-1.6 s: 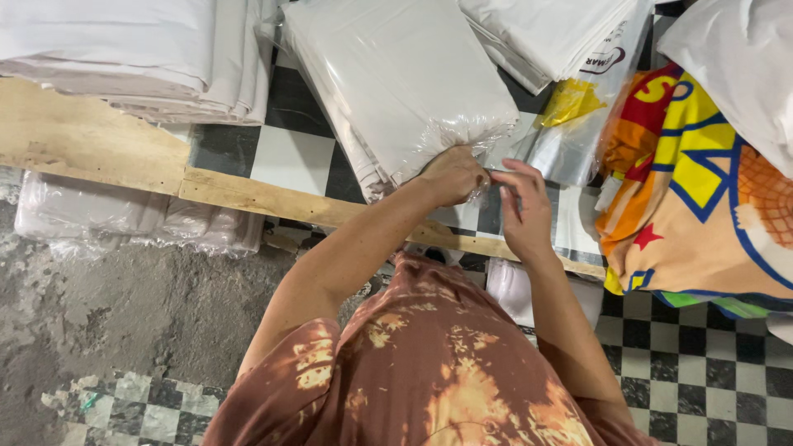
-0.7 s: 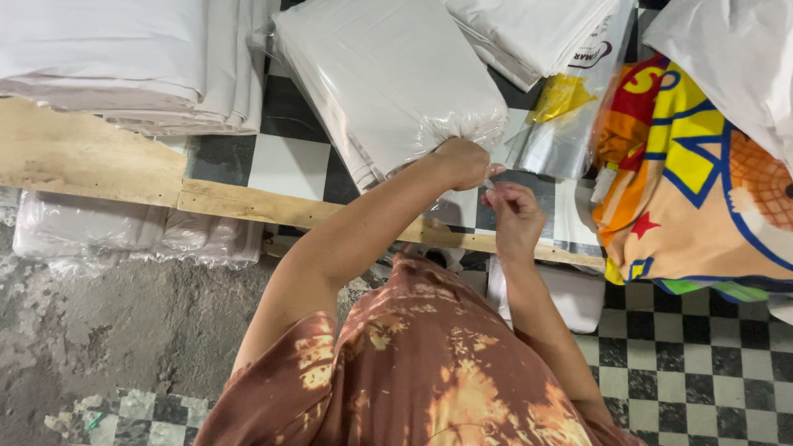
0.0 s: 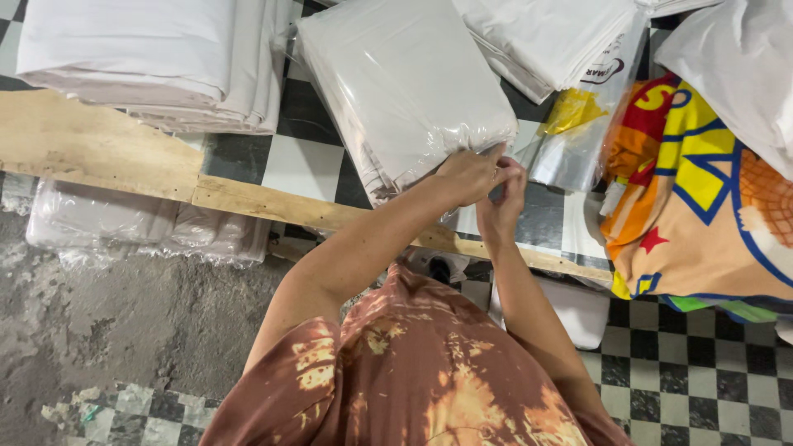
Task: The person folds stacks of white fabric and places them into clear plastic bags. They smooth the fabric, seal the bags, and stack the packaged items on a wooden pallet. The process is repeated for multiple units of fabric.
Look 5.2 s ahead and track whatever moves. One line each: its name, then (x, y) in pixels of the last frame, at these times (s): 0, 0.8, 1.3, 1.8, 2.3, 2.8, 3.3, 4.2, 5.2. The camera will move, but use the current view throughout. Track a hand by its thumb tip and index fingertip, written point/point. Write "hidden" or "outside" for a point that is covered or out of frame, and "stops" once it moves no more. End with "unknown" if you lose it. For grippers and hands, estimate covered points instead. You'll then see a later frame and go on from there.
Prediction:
white fabric pack in clear plastic bag: (406, 93) (402, 88) (408, 89) (416, 93) (412, 84) (416, 86) (412, 85) (413, 80) (387, 80)
left hand: (513, 171)/(500, 143) (498, 187)/(483, 172) (462, 190)/(471, 185) (478, 193)/(478, 193) (474, 187)/(477, 187) (467, 182)/(478, 184) (468, 185)/(475, 173) (464, 168)/(469, 166) (358, 112)/(350, 98)
right hand: (476, 179)/(495, 168) (478, 195)/(486, 184) (497, 179)/(502, 179) (502, 177)/(501, 175) (481, 191)/(478, 212) (488, 176)/(490, 177) (481, 177)/(476, 176) (480, 174)/(477, 177) (497, 185)/(496, 185)

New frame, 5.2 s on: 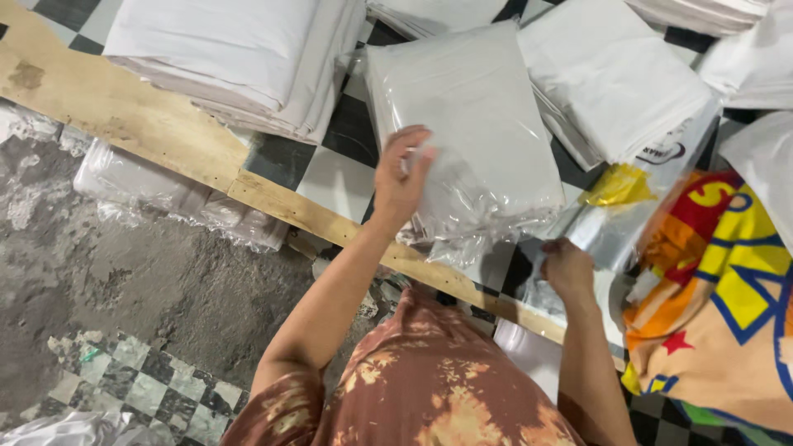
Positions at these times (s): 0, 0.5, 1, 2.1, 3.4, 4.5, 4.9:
white fabric pack in clear plastic bag: (463, 134) (427, 128) (466, 192) outside outside outside hidden
left hand: (427, 159)/(422, 143) (341, 124)/(362, 129) (380, 157)/(396, 173) outside/(528, 443) outside/(457, 424) outside (543, 291)/(555, 270)
right hand: (546, 247)/(543, 245) (499, 119)/(491, 124) (528, 205)/(512, 203) outside outside outside (517, 328)/(516, 311)

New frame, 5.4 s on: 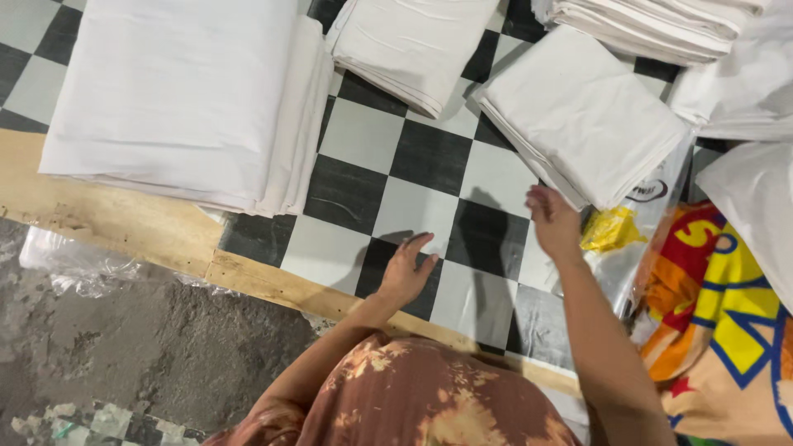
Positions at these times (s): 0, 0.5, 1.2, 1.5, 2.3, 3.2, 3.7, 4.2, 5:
folded white fabric stack: (582, 114) (557, 137) (487, 221) (471, 230) (473, 217) (473, 217) (478, 214) (575, 151) (564, 127)
folded off-white fabric stack: (411, 43) (411, 43) (411, 43) (411, 43) (411, 43) (385, 21) (381, 6) (381, 6) outside
left hand: (435, 257)/(431, 234) (533, 174)/(507, 179) (428, 222)/(413, 211) (405, 241)/(388, 237) (393, 244)/(386, 227) (394, 246)/(389, 227) (404, 242)/(386, 224) (490, 161)/(488, 145) (381, 202)/(361, 177)
right hand: (533, 202)/(535, 192) (622, 102)/(634, 109) (546, 254)/(560, 254) (463, 251)/(488, 214) (411, 189)/(405, 169) (411, 67)/(413, 71) (535, 243)/(548, 240) (631, 198)/(642, 187) (403, 56)/(402, 62)

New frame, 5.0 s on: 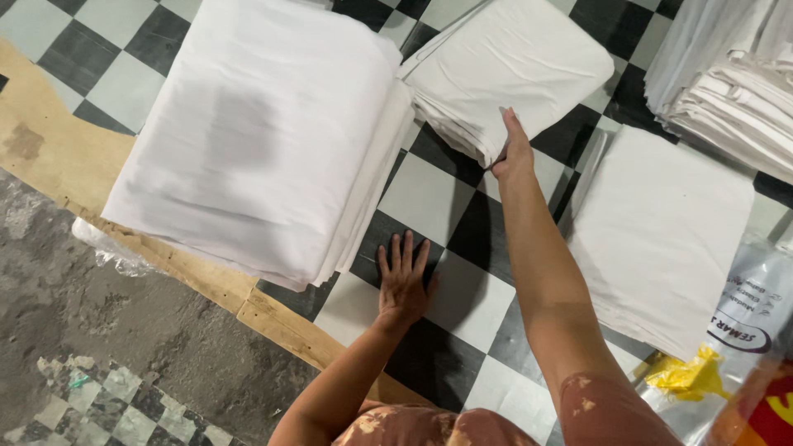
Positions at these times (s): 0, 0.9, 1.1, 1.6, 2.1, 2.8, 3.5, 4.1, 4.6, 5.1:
folded off-white fabric stack: (506, 77) (466, 381) (463, 377) (464, 366) (464, 366) (464, 366) (464, 366) (464, 366) (464, 366) hidden
folded bright white fabric: (254, 142) (254, 142) (254, 142) (254, 142) (265, 157) (504, 311) (712, 287) stops
folded white fabric: hidden hidden hidden hidden outside outside outside (229, 270) (445, 419) (486, 341)
left hand: (438, 274)/(423, 240) (422, 333)/(405, 317) (406, 318)/(388, 307) (402, 306)/(393, 304) (310, 307)/(348, 303) (415, 392)/(411, 339) (422, 339)/(415, 300) (403, 337)/(402, 304) (359, 348)/(384, 317) (402, 303)/(399, 298)
right hand: (504, 114)/(500, 114) (502, 405)/(512, 400) (514, 372)/(525, 365) (446, 325)/(474, 299) (298, 217)/(302, 204) (562, 412)/(591, 375) (711, 353)/(754, 354) (346, 199)/(356, 183) (511, 381)/(527, 338) (535, 347)/(537, 336)

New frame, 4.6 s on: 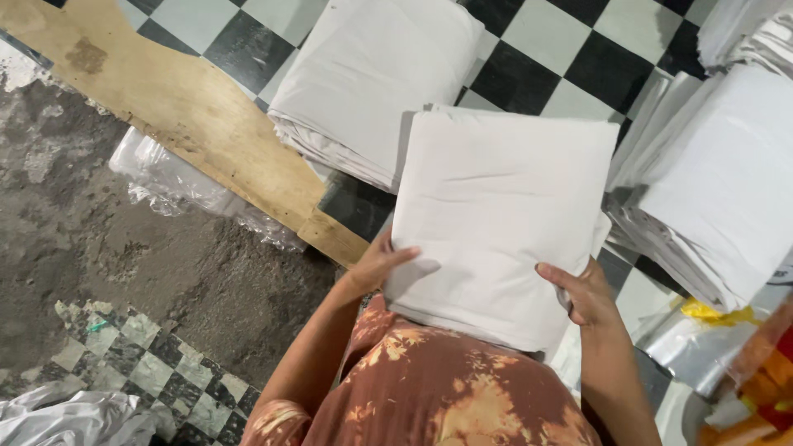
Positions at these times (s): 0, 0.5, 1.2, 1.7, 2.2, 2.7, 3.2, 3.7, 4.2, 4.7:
folded white fabric stack: (650, 130) (650, 130) (650, 130) (650, 130) (702, 224) (690, 233) (667, 132) (643, 23) (643, 23) hidden
folded bright white fabric: (725, 180) (725, 180) (725, 180) (717, 143) (737, 119) (712, 137) (714, 19) (639, 14) stops
folded white fabric: (498, 223) (516, 223) (512, 228) (512, 228) (512, 228) (512, 228) (512, 228) (512, 228) (564, 237) (630, 238)
left hand: (402, 237)/(419, 222) (432, 217)/(427, 220) (449, 213)/(428, 185) (668, 132)/(617, 129) (681, 137)/(627, 133) (668, 139)/(631, 143) outside (518, 114)/(505, 84) (491, 221)/(476, 210) (505, 211)/(497, 203)
right hand: (539, 267)/(550, 236) (557, 248)/(556, 249) (749, 224)/(761, 231) (744, 188)/(733, 191) (792, 148)/outside (790, 178)/(773, 178) outside (637, 165)/(623, 162) (612, 268)/(613, 269) (569, 247)/(605, 214)

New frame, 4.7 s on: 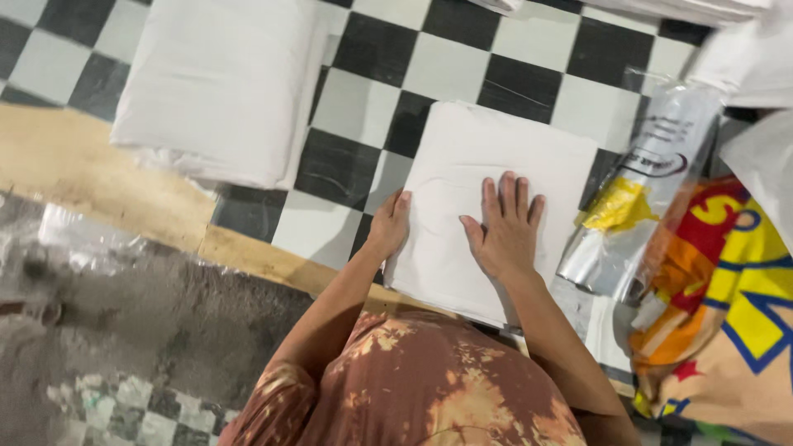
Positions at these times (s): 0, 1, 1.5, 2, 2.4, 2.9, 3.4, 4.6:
folded white fabric: (217, 84) (250, 95) (284, 124) (481, 188) (486, 187) (488, 181) stops
folded white fabric: hidden hidden (226, 97) (226, 97) (226, 97) (226, 97) (226, 97) (320, 149)
left hand: (404, 196)/(402, 190) (295, 199)/(295, 206) (271, 213)/(292, 199) (388, 207)/(367, 182) (403, 199)/(382, 201) (426, 192)/(407, 147) (335, 164)/(324, 169) (305, 234)/(320, 213)
right hand: (463, 219)/(491, 180) (297, 128)/(321, 141) (320, 152)/(338, 129) (509, 266)/(514, 245) (523, 247)/(524, 226) (511, 180)/(560, 119) (422, 105)/(443, 68) (337, 155)/(354, 134)

